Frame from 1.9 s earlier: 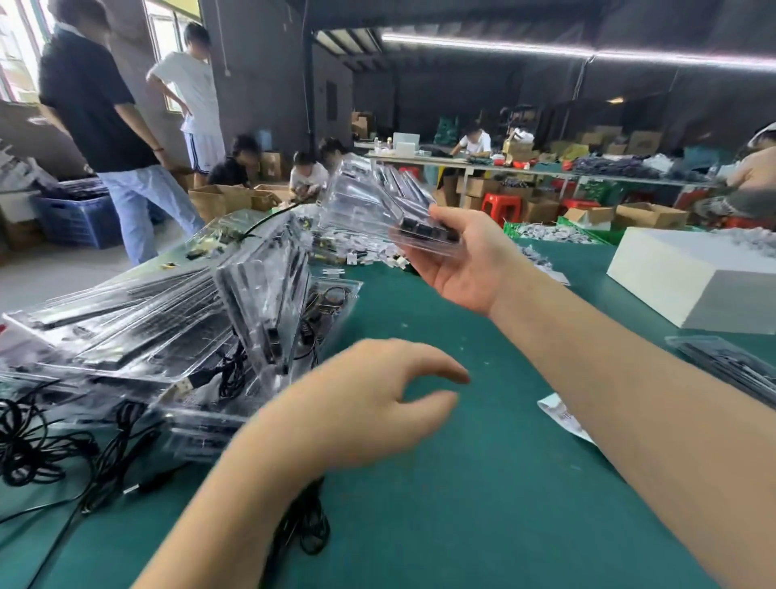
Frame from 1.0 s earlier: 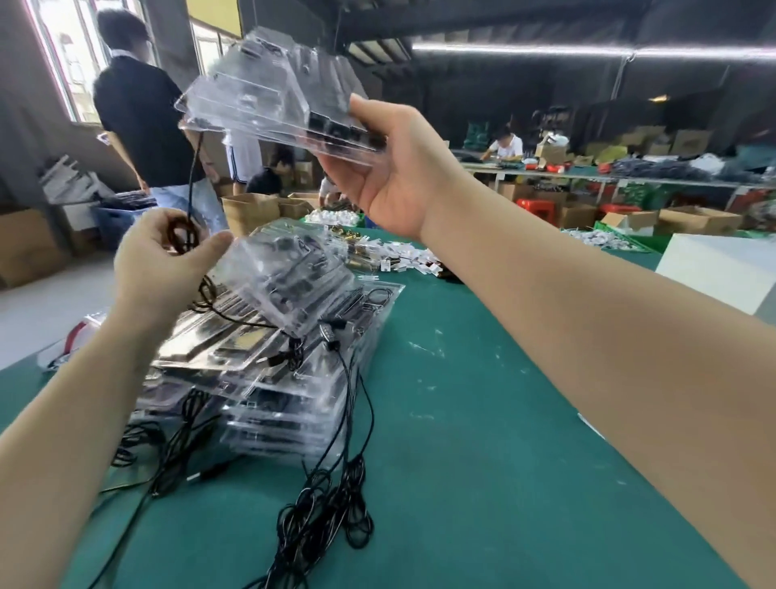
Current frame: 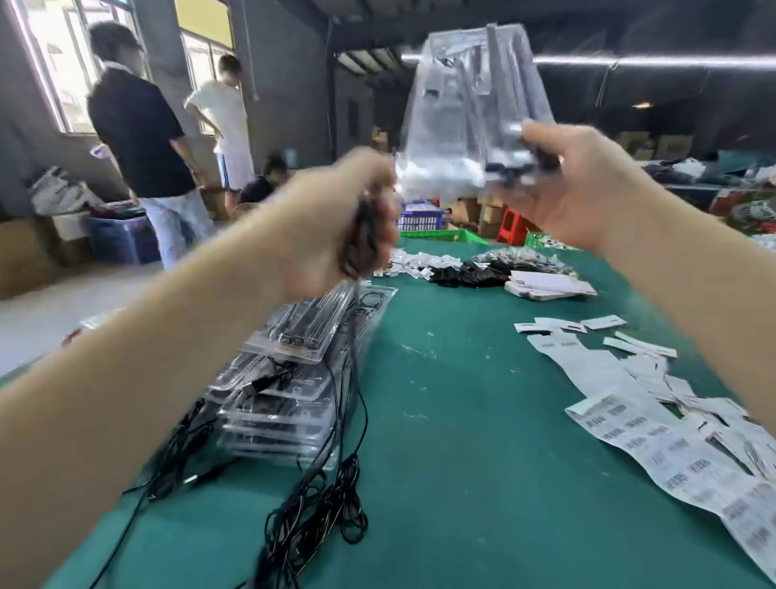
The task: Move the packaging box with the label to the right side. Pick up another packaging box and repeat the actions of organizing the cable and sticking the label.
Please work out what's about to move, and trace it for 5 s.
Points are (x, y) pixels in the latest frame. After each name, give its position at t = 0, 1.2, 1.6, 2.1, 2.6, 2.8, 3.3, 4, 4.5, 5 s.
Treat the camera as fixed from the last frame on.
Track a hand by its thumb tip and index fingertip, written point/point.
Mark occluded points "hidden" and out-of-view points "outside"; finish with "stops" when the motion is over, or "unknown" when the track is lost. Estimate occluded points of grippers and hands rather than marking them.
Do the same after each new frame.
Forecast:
clear plastic blister pack with black lamp parts: (473, 115) (475, 299) (467, 341) (460, 414) (480, 423) stops
black USB cable: (361, 237) (482, 359) (564, 416) (580, 336) (510, 339) (489, 358) (494, 363) (513, 392) (499, 373) (515, 381)
left hand: (400, 175)/(393, 194) (493, 319)/(415, 303) (442, 343)/(445, 328) (435, 409)/(419, 388) (503, 337)/(508, 321) (489, 346)/(501, 340) (505, 333)/(516, 350) (547, 407)/(526, 412) (511, 338)/(507, 367) (531, 362)/(532, 377)
right hand: (510, 132)/(499, 139) (528, 360)/(496, 331) (531, 433)/(552, 386) (575, 342)/(567, 324) (533, 341)/(524, 308) (558, 347)/(556, 362) (501, 359)/(517, 358) (531, 387)/(546, 387) (515, 386)/(515, 375) (550, 380)/(552, 376)

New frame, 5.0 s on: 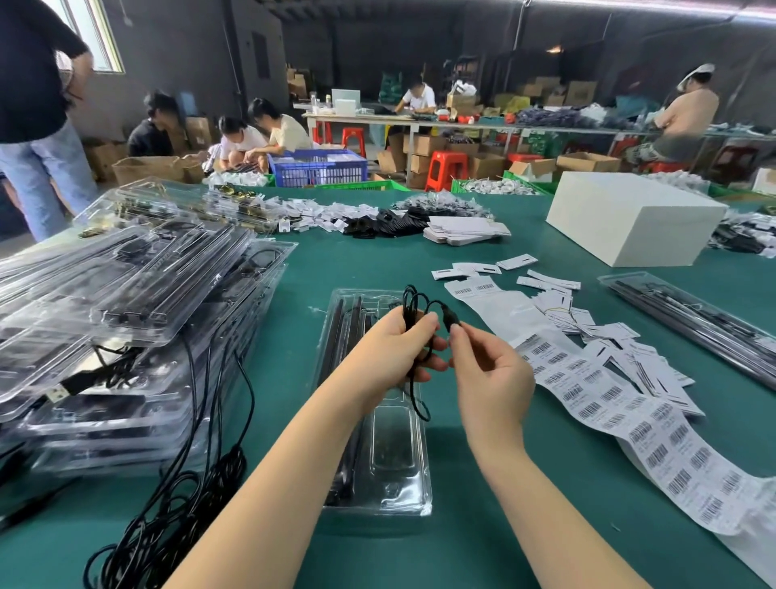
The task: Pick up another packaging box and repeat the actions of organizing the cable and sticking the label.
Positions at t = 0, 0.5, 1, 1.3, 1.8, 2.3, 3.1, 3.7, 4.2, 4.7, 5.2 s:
black USB cable: (417, 334) (404, 320) (424, 336) (438, 335) (513, 314) (475, 338) (431, 372) (498, 339) (473, 396) (473, 398) (436, 346)
left hand: (434, 311)/(436, 327) (418, 298)/(429, 314) (429, 316)/(431, 342) (433, 314)/(452, 339) (448, 349)/(453, 354) (429, 361)/(432, 358) (425, 376)/(419, 346) (434, 362)/(443, 359) (460, 384)/(482, 359) (472, 390)/(460, 372) (437, 357)/(421, 380)
right hand: (454, 328)/(454, 325) (410, 349)/(407, 320) (418, 344)/(416, 362) (431, 336)/(415, 343) (509, 311)/(497, 315) (471, 339)/(463, 348) (432, 380)/(439, 400) (495, 338)/(489, 352) (468, 387)/(478, 407) (467, 384)/(479, 402) (444, 344)/(441, 341)

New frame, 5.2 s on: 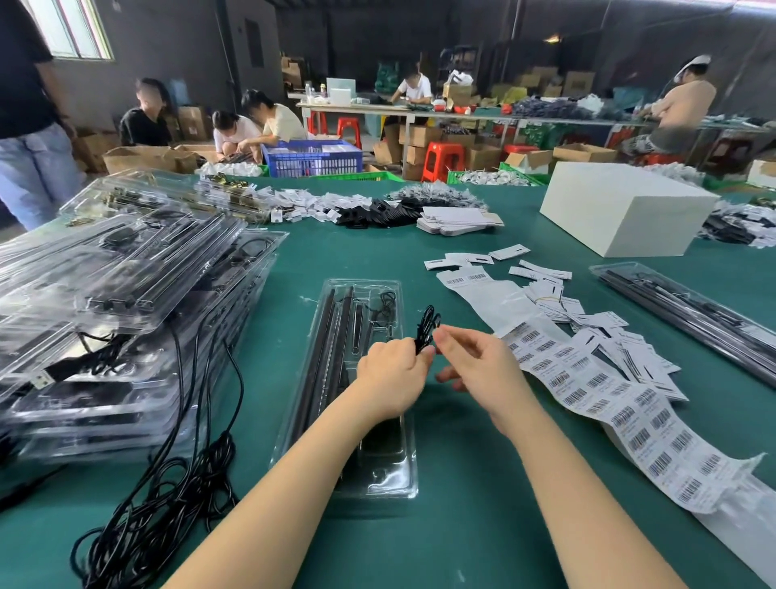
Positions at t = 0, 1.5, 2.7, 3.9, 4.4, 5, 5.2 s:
clear plastic blister pack with black lamp parts: (354, 376) (385, 325) stops
black USB cable: (426, 334) (476, 340) (424, 354) (409, 368) (407, 366) (407, 357) (405, 358)
left hand: (426, 345)/(411, 368) (412, 407)/(400, 406) (401, 374)/(405, 363) (400, 368)/(403, 350) (392, 387)/(403, 362) (399, 373)/(396, 363) (402, 371)/(393, 362)
right hand: (433, 332)/(430, 329) (473, 324)/(474, 338) (430, 355)/(430, 344) (398, 387)/(387, 384) (400, 383)/(389, 369) (407, 378)/(407, 364) (409, 377)/(427, 364)

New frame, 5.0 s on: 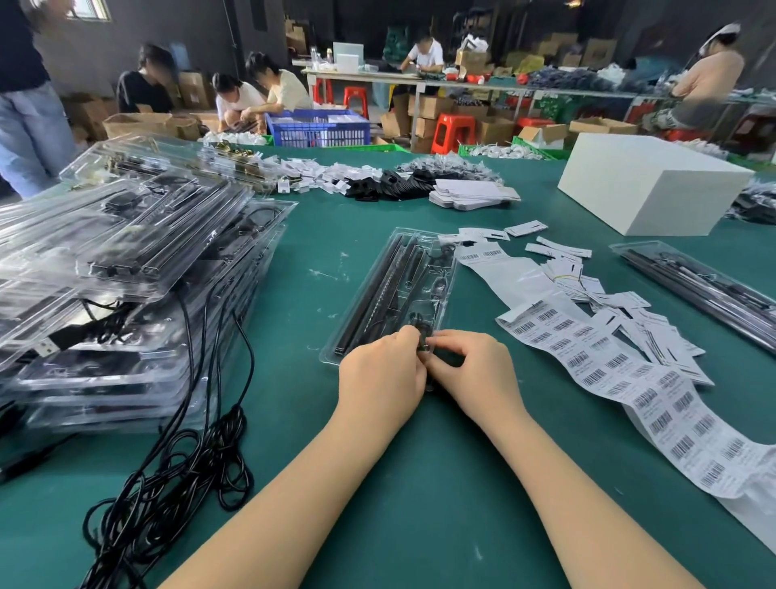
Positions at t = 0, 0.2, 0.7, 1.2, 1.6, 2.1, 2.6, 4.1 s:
small white product label card: hidden hidden hidden (673, 348) (687, 332) (460, 349) (451, 327) (474, 349)
left hand: (414, 350)/(411, 340) (417, 348)/(408, 339) (442, 375)/(414, 335) (442, 374)/(401, 317) (444, 384)/(402, 314) (429, 360)/(407, 331) (428, 359)/(408, 337) (427, 356)/(407, 342)
right hand: (422, 355)/(421, 341) (424, 354)/(443, 341) (489, 305)/(484, 294) (658, 340)/(697, 365) (692, 331)/(701, 334) (459, 364)/(454, 362) (450, 336)/(441, 334) (460, 342)/(459, 337)

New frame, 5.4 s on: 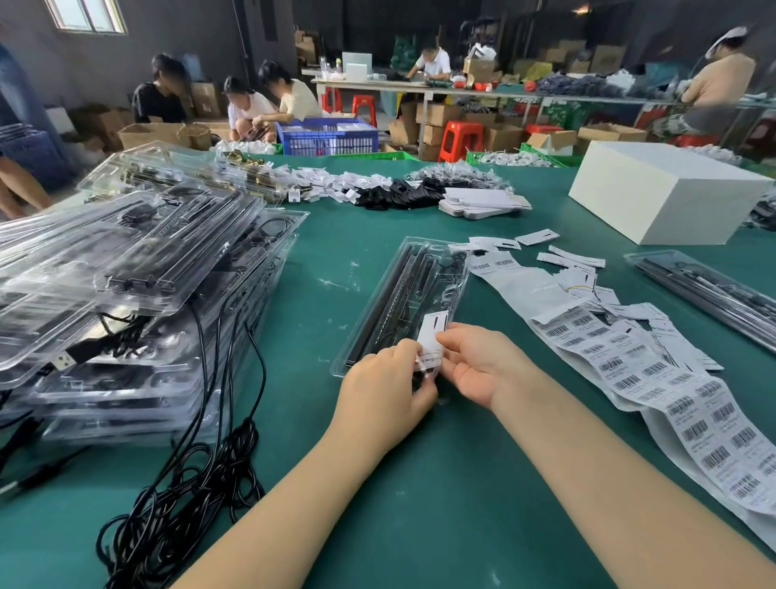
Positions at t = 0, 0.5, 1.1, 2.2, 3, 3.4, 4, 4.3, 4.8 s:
clear plastic blister pack with black lamp parts: (410, 306) (409, 307) (408, 308) (417, 316) (405, 280) (381, 284) (366, 274) stops
black USB cable: hidden hidden hidden hidden (442, 346) (431, 339) (425, 330) stops
small white product label card: (430, 339) (431, 334) (432, 336) (448, 336) (444, 331) (430, 323) (420, 312) stops
left hand: (431, 370)/(420, 345) (434, 368)/(410, 355) (441, 373)/(419, 350) (448, 416)/(441, 380) (422, 364)/(396, 343) (414, 354)/(385, 336) (405, 344)/(376, 327) stops
right hand: (435, 344)/(431, 327) (435, 351)/(441, 327) (438, 357)/(446, 330) (447, 345)/(447, 357) (451, 344)/(436, 341) (440, 352)/(435, 359) (429, 368)/(435, 361) (433, 367)/(445, 360) (433, 358)/(444, 356)

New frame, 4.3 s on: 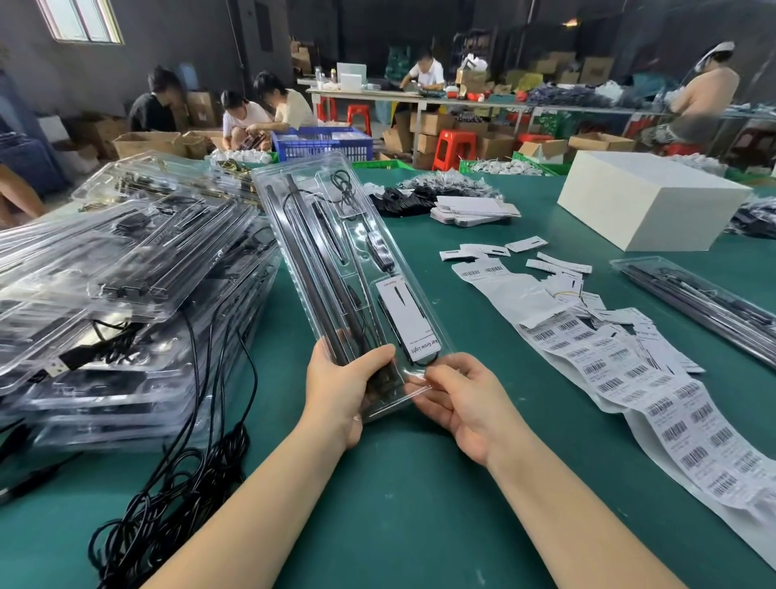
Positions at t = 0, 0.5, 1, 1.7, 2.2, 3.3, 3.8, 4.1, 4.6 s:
clear plastic blister pack with black lamp parts: (352, 283) (351, 281) (358, 282) (402, 309) (421, 325) (442, 345) (430, 334) (433, 333) (496, 201)
black USB cable: (412, 336) (411, 333) (419, 335) (440, 376) (445, 396) (455, 419) (449, 402) (451, 402) (550, 287)
small white product label card: (407, 318) (407, 315) (414, 318) (438, 354) (449, 370) (460, 397) (455, 379) (455, 380) (537, 261)
left hand: (396, 350)/(367, 333) (394, 347)/(366, 330) (400, 351)/(370, 334) (413, 373)/(390, 354) (410, 391)/(403, 365) (416, 410)/(415, 378) (416, 400)/(409, 377) (415, 400)/(410, 372) (372, 333)/(384, 332)
right hand: (422, 371)/(434, 364) (421, 363)/(433, 360) (430, 373)/(440, 365) (439, 348)/(431, 349) (467, 329)/(466, 365) (465, 322)/(463, 323) (475, 299)/(463, 312) (475, 298)/(467, 314) (498, 179)/(498, 169)

